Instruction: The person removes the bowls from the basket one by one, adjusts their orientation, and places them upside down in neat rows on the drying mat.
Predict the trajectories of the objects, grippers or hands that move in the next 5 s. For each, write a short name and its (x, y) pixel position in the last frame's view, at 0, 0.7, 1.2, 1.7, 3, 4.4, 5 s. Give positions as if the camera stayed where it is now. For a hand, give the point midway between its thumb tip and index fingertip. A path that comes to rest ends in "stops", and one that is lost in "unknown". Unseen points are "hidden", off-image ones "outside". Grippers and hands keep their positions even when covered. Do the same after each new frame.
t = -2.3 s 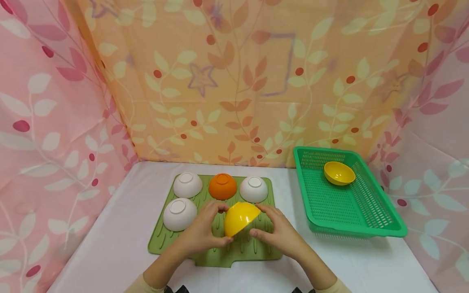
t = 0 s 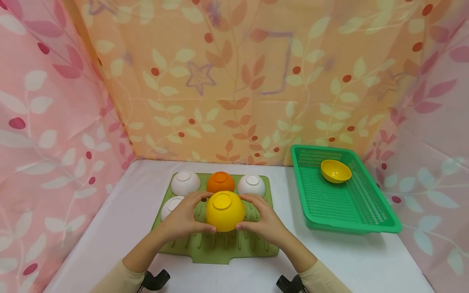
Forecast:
yellow plastic bowl: (224, 211) (215, 209) (215, 213) stops
right hand: (235, 213) (222, 212) (222, 215) (222, 215) (222, 215) (322, 156) (337, 165)

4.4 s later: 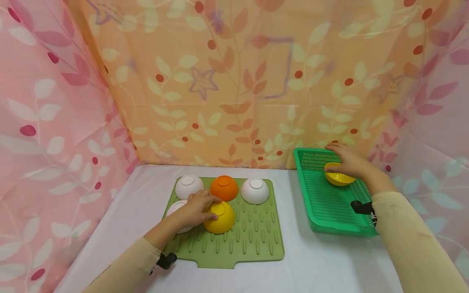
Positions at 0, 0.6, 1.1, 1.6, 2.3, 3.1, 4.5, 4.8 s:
yellow plastic bowl: (339, 174) (338, 173) (336, 174) (335, 174) (334, 159) (313, 161) (254, 220) (253, 227)
right hand: (325, 159) (341, 167) (337, 172) (335, 175) (335, 159) (313, 161) (252, 223) (251, 230)

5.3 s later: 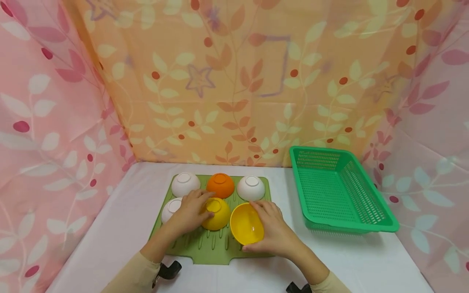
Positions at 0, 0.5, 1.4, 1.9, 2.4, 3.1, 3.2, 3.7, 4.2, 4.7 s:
yellow plastic bowl: (248, 224) (251, 222) (251, 221) (250, 224) (247, 224) (240, 216) (241, 217) (245, 220) stops
left hand: (214, 205) (228, 214) (235, 227) (238, 230) (233, 225) (231, 223) (232, 225) (235, 229) (235, 222) (235, 219)
right hand: (246, 227) (249, 225) (249, 224) (248, 227) (245, 227) (256, 212) (255, 213) (252, 221) (253, 217) (254, 217)

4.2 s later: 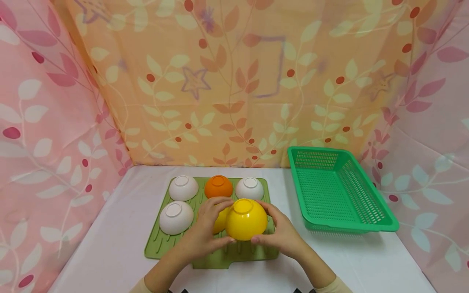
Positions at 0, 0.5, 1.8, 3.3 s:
yellow plastic bowl: (246, 220) (245, 220) (246, 209) (251, 217)
left hand: (234, 225) (233, 222) (237, 212) (242, 220)
right hand: (252, 219) (253, 219) (257, 213) (261, 221)

